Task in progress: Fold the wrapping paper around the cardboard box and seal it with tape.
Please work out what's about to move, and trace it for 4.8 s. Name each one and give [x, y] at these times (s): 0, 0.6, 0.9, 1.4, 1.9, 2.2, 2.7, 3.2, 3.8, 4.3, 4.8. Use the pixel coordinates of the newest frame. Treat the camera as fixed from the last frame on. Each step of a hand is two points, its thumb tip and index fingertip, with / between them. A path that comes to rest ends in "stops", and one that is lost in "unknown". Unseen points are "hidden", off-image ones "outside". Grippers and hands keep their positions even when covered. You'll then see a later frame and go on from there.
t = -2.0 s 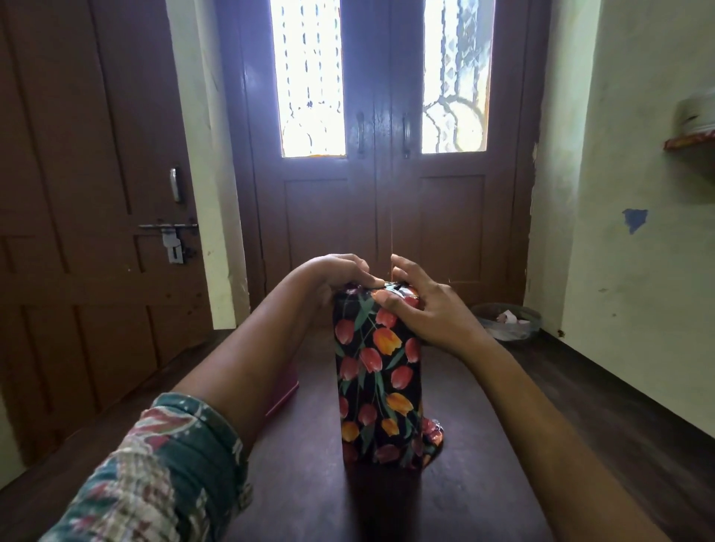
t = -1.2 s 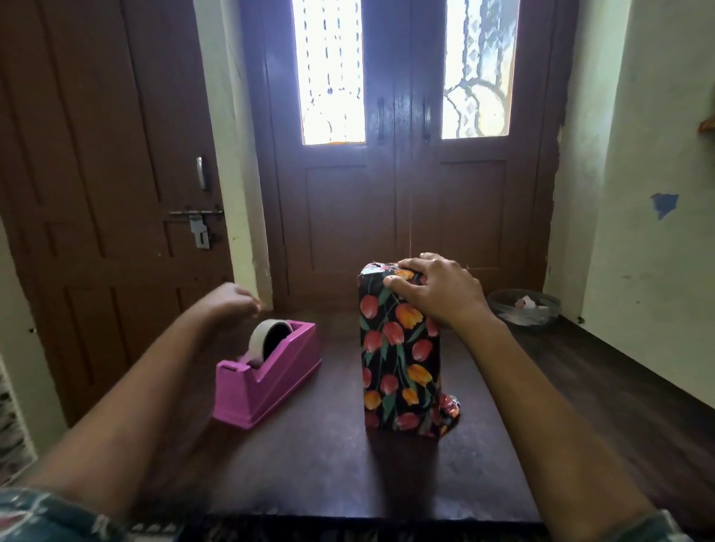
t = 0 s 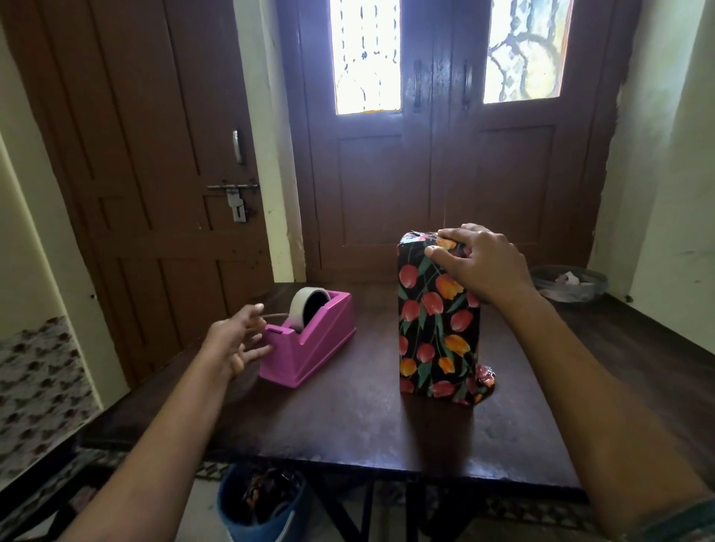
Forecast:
box wrapped in tulip-print paper: [439, 318] [439, 318] [438, 319] [441, 319] [441, 319] [441, 316] [440, 317] [438, 320] [438, 320] [438, 320] [448, 256]
strip of clear tape: [274, 316] [269, 338] [255, 327] [437, 210] [450, 231] [451, 236] hidden hidden hidden hidden hidden
left hand: [268, 307]/[269, 317] [268, 340]/[263, 360] [257, 319]/[248, 336] [447, 188]/[441, 213] [458, 224]/[437, 236] [455, 234]/[433, 237] [454, 234]/[409, 228] [436, 233]/[412, 250] [435, 235]/[431, 235] [415, 214]/[413, 257] [421, 252]/[426, 229]
right hand: [428, 245]/[440, 228] [430, 247]/[440, 228] [427, 244]/[436, 230] [432, 247]/[437, 239] [434, 243]/[447, 234] [433, 244]/[444, 236] [439, 242]/[450, 225] [438, 241]/[450, 220] [431, 243]/[436, 230] [470, 217]/[484, 240] [473, 247]/[478, 234]

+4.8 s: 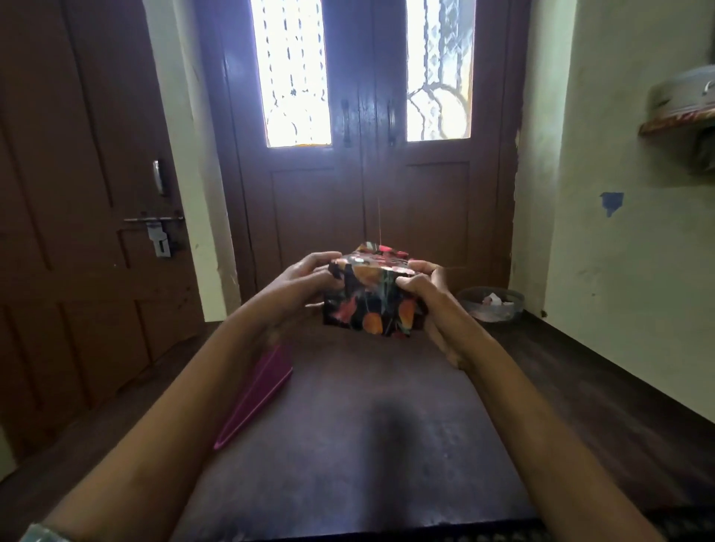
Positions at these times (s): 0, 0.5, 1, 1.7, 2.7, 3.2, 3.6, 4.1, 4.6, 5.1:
box wrapped in tulip-print paper: [374, 293] [370, 379] [376, 342] [366, 348] [364, 335] [365, 341] [366, 339] [358, 342] stops
left hand: [346, 291]/[351, 266] [338, 382]/[348, 357] [361, 348]/[353, 328] [355, 342]/[340, 302] [355, 347]/[343, 303] [345, 357]/[341, 308] [338, 233]/[351, 227] [354, 193]/[353, 204] [357, 249]/[361, 242] [358, 264]/[356, 248]
right hand: [396, 284]/[402, 268] [386, 351]/[399, 350] [384, 356]/[398, 333] [385, 306]/[406, 276] [346, 222]/[349, 238] [359, 322]/[377, 279] [364, 322]/[373, 286] [354, 324]/[364, 291] stops

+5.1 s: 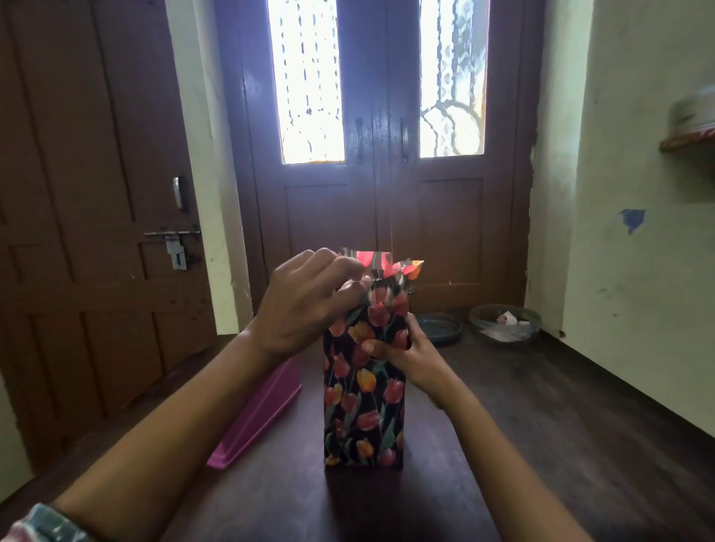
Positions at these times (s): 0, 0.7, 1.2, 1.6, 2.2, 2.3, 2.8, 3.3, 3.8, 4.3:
box wrapped in tulip-print paper: [366, 367] [366, 365] [364, 362] [363, 364] [364, 367] [366, 369] [358, 372] [355, 375] [364, 396] [366, 354]
left hand: [367, 285]/[364, 269] [360, 268]/[350, 262] [345, 249]/[346, 251] [345, 251]/[343, 256] [346, 268]/[340, 269] [346, 265]/[340, 265] [349, 257]/[358, 277] [344, 246]/[341, 263] [341, 259]/[347, 258] [386, 325]/[338, 284]
right hand: [363, 347]/[378, 313] [363, 346]/[379, 310] [386, 304]/[412, 278] [364, 261]/[365, 258] [370, 271]/[365, 273] [371, 269]/[368, 270] [365, 267]/[373, 267] [352, 264]/[357, 268] [353, 252]/[359, 250] [379, 231]/[389, 209]

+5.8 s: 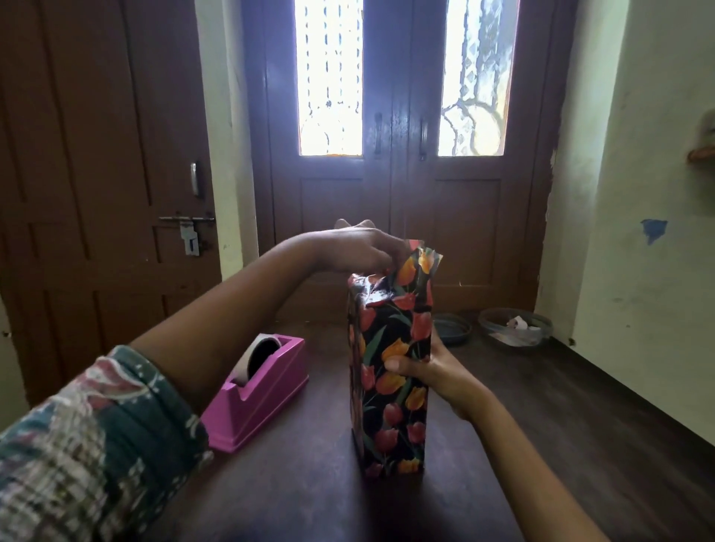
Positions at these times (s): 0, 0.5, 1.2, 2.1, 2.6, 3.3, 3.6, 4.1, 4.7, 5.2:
box wrapped in tulip-print paper: [391, 369] [394, 364] [388, 365] [393, 354] [392, 351] [385, 331] [384, 335] [384, 356] [384, 364] [375, 364]
left hand: [394, 263]/[406, 277] [365, 244]/[373, 254] [373, 244]/[384, 254] [351, 285]/[359, 270] [342, 266]/[353, 255] [351, 271]/[366, 265] [327, 249]/[336, 247] [318, 273]/[329, 239] [357, 300]/[376, 275] [355, 295]/[373, 291]
right hand: [388, 367]/[393, 311] [400, 367]/[391, 321] [407, 375]/[384, 334] [414, 343]/[412, 280] [393, 343]/[402, 292] [418, 259]/[394, 258] [434, 240]/[432, 240] [393, 345]/[399, 296] [402, 357]/[395, 318] [413, 277]/[420, 229]

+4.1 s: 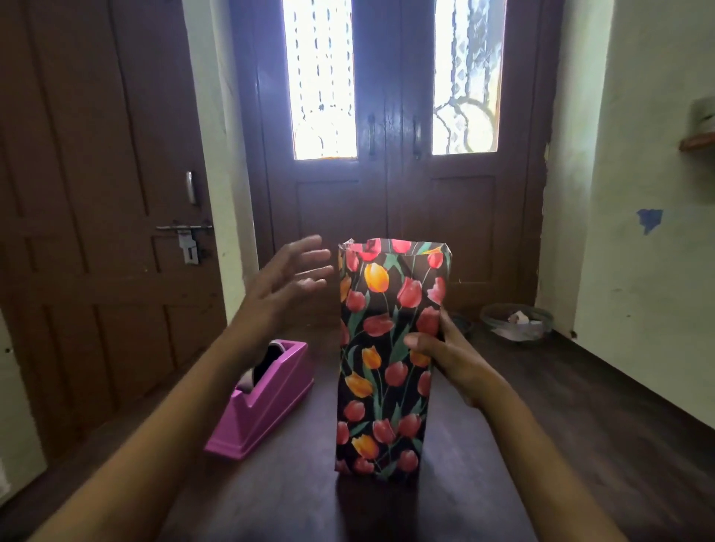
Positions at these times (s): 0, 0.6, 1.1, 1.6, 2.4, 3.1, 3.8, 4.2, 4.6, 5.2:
box wrapped in tulip-print paper: [388, 358] [389, 365] [380, 366] [383, 374] [397, 383] [391, 383] [392, 386] [390, 382] [380, 387] [379, 387]
left hand: [319, 277]/[328, 244] [360, 303]/[376, 277] [357, 298]/[374, 293] [341, 272]/[375, 291] [361, 291]/[396, 281] [373, 295]/[405, 284] [379, 303]/[385, 262] [371, 287]/[368, 254] [276, 275]/[284, 284] [235, 372]/[228, 394]
right hand: [397, 346]/[401, 296] [407, 358]/[398, 319] [415, 278]/[418, 230] [385, 249]/[406, 261] [408, 274]/[382, 254] [401, 289]/[392, 303] [386, 312]/[378, 291] [381, 306]/[376, 298] [362, 309]/[358, 298] [360, 309]/[360, 299]

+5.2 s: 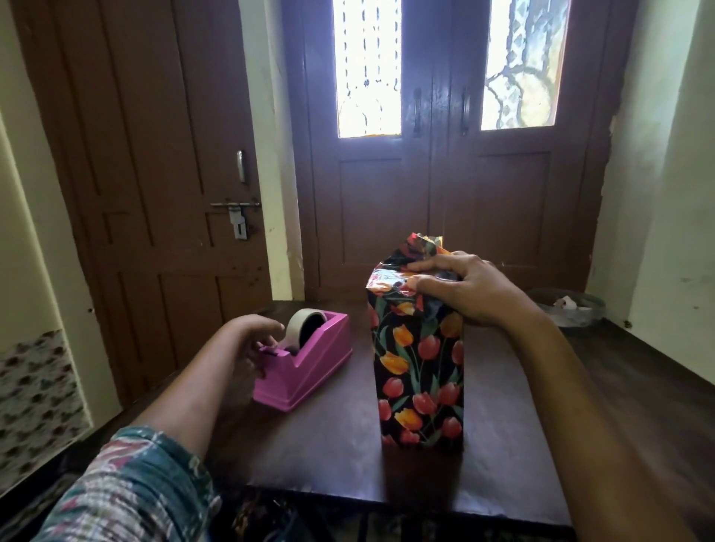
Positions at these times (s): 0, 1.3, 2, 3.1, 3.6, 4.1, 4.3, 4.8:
strip of clear tape: hidden [260, 358] [270, 318] [413, 278] [407, 281] hidden hidden hidden
left hand: [284, 335]/[276, 354] [263, 357]/[263, 364] [274, 310]/[273, 327] [434, 274]/[402, 274] [416, 272]/[373, 280] [430, 267]/[407, 256] [401, 260]/[400, 258] [410, 268]/[403, 274]
right hand: [403, 279]/[403, 271] [409, 277]/[407, 267] [407, 279]/[409, 266] [408, 284]/[416, 266] [407, 286]/[419, 274] [406, 283]/[419, 270] [404, 285]/[420, 269] [417, 274]/[422, 264]

